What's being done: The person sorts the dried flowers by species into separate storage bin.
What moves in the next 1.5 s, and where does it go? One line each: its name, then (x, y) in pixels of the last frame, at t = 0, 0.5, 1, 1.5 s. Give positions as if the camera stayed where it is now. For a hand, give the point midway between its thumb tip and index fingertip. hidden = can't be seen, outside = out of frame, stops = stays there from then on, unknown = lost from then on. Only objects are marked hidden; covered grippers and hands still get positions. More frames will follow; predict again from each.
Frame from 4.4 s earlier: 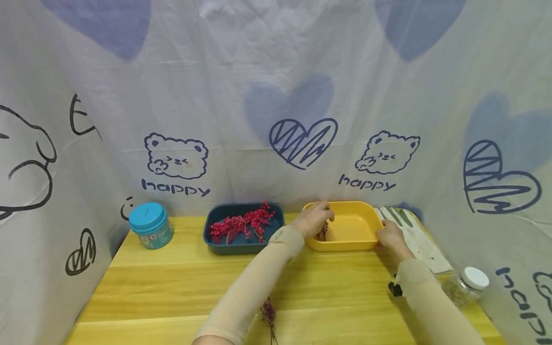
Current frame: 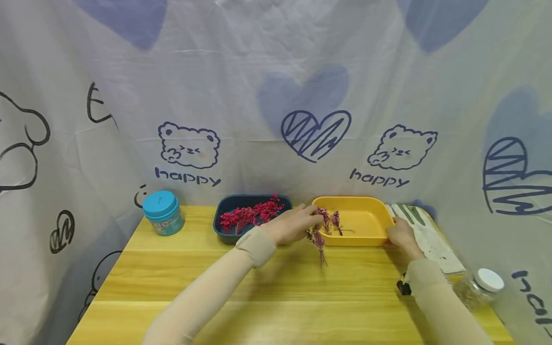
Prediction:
purple dried flower sprig: (317, 241) (333, 223) (339, 218) (347, 215)
left hand: (310, 226) (322, 210) (329, 201) (334, 201)

